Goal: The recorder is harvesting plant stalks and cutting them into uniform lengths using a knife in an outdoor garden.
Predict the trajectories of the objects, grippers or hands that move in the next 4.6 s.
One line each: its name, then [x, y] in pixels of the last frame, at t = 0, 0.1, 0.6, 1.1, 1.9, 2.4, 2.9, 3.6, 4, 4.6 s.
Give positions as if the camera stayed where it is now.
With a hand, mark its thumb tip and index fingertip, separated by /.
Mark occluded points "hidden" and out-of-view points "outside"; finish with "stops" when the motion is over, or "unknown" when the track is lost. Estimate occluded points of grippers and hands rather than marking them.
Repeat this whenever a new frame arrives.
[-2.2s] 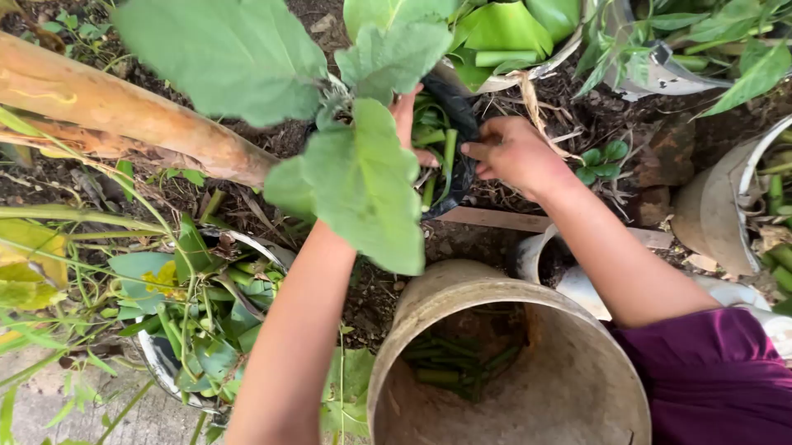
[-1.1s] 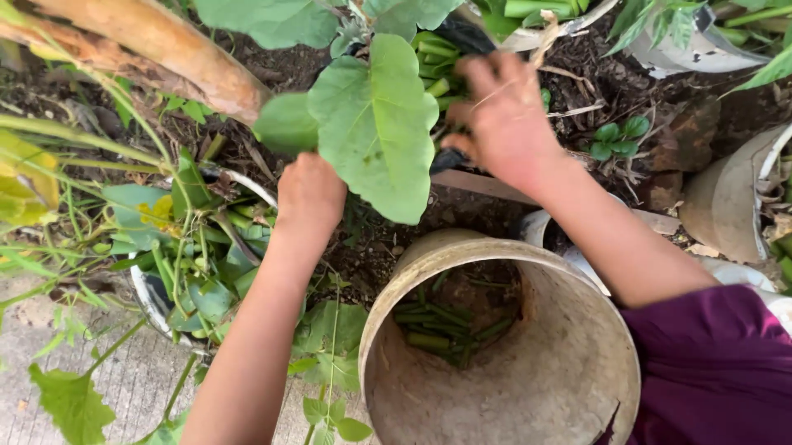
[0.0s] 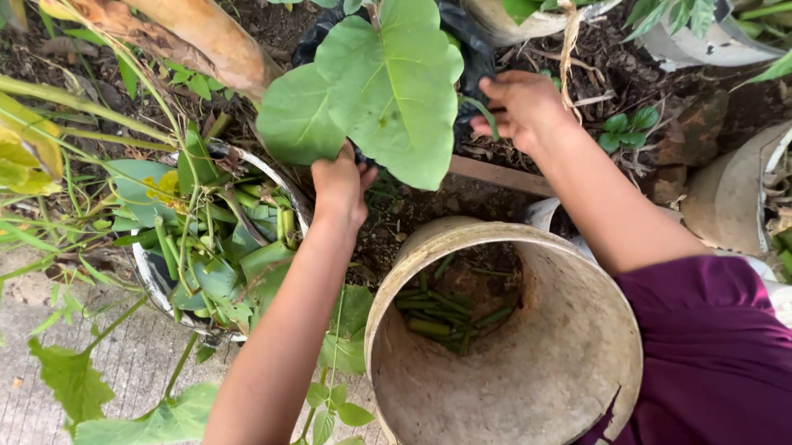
handful of cut green stalks: [438, 316] [438, 316] [438, 316] [438, 316] [438, 316] [438, 316] [438, 316] [434, 319] [452, 326] [272, 143]
left hand: [345, 142]/[344, 132] [344, 134]/[349, 128] [336, 138]/[346, 119] [288, 122]/[315, 90] outside/[333, 387] [519, 334]/[487, 261] unknown
right hand: [485, 82]/[489, 84] [490, 88]/[489, 85] [489, 100]/[479, 98] [459, 40]/[459, 53] [500, 155]/[511, 117] [526, 209]/[523, 151] [484, 351]/[501, 337] [435, 332]/[405, 311] [460, 339]/[454, 331] [266, 153]/[250, 140]

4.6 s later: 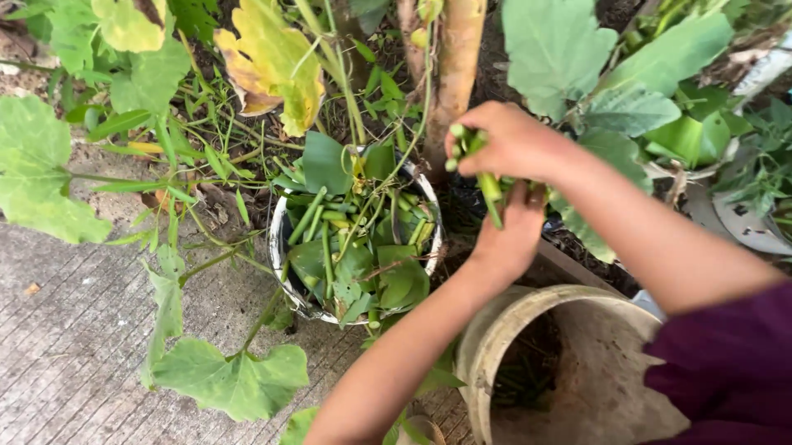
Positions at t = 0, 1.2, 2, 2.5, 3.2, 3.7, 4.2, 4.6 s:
large dirty white bucket: [563, 368] [563, 368] [563, 368] [563, 368] [593, 399] [614, 417] [616, 425] [624, 427]
handful of cut green stalks: [478, 167] [502, 151] [498, 159] [533, 168] hidden hidden hidden hidden
left hand: [526, 214]/[534, 193] [508, 187]/[489, 168] [497, 190]/[453, 167] [515, 226]/[508, 188] [580, 319]/[567, 300] [609, 342]/[591, 307] [611, 348]/[590, 312] [608, 340]/[586, 310]
right hand: [464, 172]/[453, 159] [514, 140]/[487, 143] [504, 144]/[494, 142] [573, 350]/[559, 343] [501, 383]/[497, 378] [492, 388]/[500, 366] [471, 399]/[464, 374] [467, 393]/[465, 366]

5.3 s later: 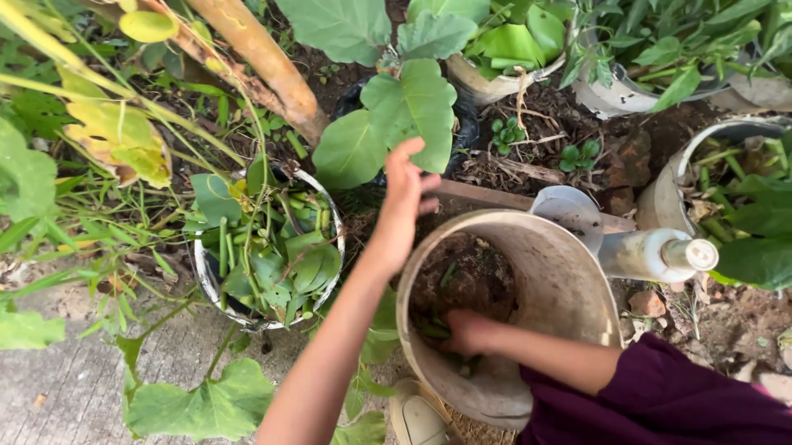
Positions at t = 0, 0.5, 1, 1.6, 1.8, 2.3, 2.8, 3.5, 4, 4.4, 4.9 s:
large dirty white bucket: [510, 314] [510, 314] [510, 314] [510, 314] [510, 314] [510, 314] [510, 314] [510, 314] [498, 325] [469, 333] [431, 331]
handful of cut green stalks: [439, 331] [509, 243] [425, 111] hidden hidden hidden hidden hidden hidden hidden hidden
left hand: [420, 166]/[432, 144] [300, 118]/[359, 100] [283, 135]/[350, 121] [303, 143]/[358, 130] [359, 173]/[379, 148] [363, 311]/[350, 218] [418, 394]/[385, 279] [372, 317]/[345, 285] [437, 289]/[410, 238] [382, 325]/[381, 252] [354, 304]/[351, 259]
right hand: [444, 349]/[447, 332] [492, 256]/[480, 251] [410, 97]/[411, 84] [423, 109]/[420, 103] [440, 143]/[435, 134] unknown

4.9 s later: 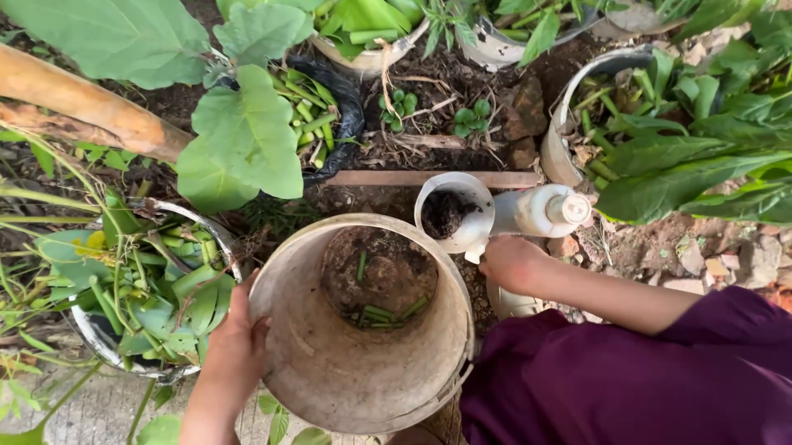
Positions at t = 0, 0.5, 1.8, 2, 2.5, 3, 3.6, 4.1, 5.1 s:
large dirty white bucket: [361, 321] [358, 325] [347, 332] [347, 333] [349, 332] [392, 305] stops
translucent plastic measuring jug: [454, 213] [438, 200] [457, 200] stops
clump of dark compost: hidden hidden hidden hidden hidden [448, 173] [436, 92] [431, 125] [412, 103]
left hand: [268, 320]/[253, 276] [263, 327]/[246, 289] [257, 337]/[236, 294] [258, 337]/[238, 298] [260, 336]/[240, 294] [296, 277]/[282, 235] [385, 125]/[402, 108] [367, 126]/[390, 98] [366, 123]/[391, 95]
right hand: [483, 270]/[501, 264] [463, 240]/[469, 231] [426, 232]/[431, 211] [430, 223]/[430, 209] [432, 229]/[426, 216] [466, 169]/[460, 156] [437, 99]/[433, 90] [439, 136]/[428, 129] [417, 113]/[415, 100]

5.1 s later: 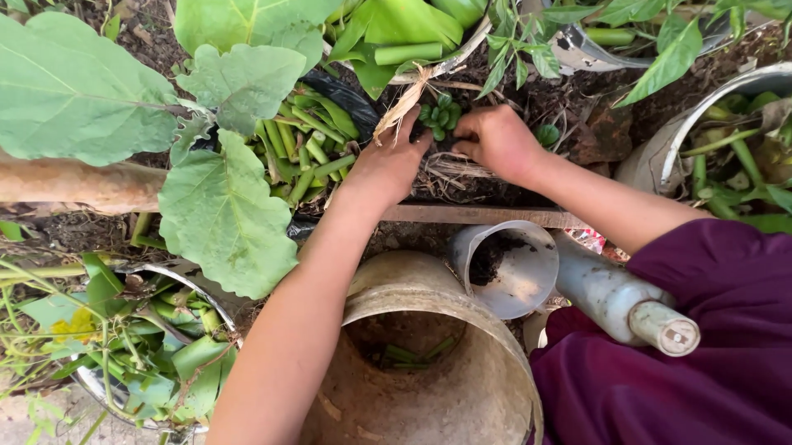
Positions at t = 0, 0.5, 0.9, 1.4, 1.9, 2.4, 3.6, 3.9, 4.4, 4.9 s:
large dirty white bucket: [421, 358] [421, 358] [421, 358] [421, 358] [399, 394] [393, 399] [420, 396] stops
clump of dark compost: hidden hidden hidden hidden hidden [467, 257] [653, 198] [616, 186] [533, 160] [458, 161]
left hand: [395, 168]/[428, 131] [397, 174]/[429, 134] [394, 180]/[424, 145] [466, 256]/[442, 245] [471, 350]/[433, 335] [462, 350]/[428, 334] [458, 167]/[448, 130] [432, 160]/[445, 115] [445, 229]/[478, 171] [448, 235]/[484, 185]
right hand: [460, 154]/[459, 138] [468, 147]/[445, 140] [481, 165]/[471, 148] [533, 338]/[539, 326] [494, 269]/[503, 261] [489, 264]/[489, 258] [696, 186]/[693, 170] unknown

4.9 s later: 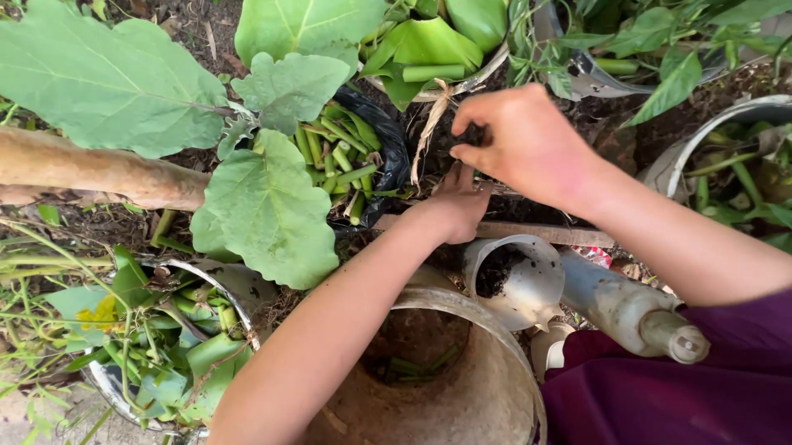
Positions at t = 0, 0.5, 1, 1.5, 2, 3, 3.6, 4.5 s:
left hand: [456, 222]/[489, 179] [452, 220]/[489, 187] [428, 214]/[454, 180] [438, 211]/[466, 172] [435, 199]/[466, 159] [422, 188]/[450, 159] [406, 197]/[444, 157] [440, 215]/[427, 194]
right hand: [459, 155]/[458, 132] [450, 143]/[443, 136] [443, 148]/[437, 139] [455, 147]/[449, 131] [482, 137]/[453, 137] [471, 156]/[465, 131] [461, 166]/[464, 156] [619, 304]/[619, 255]

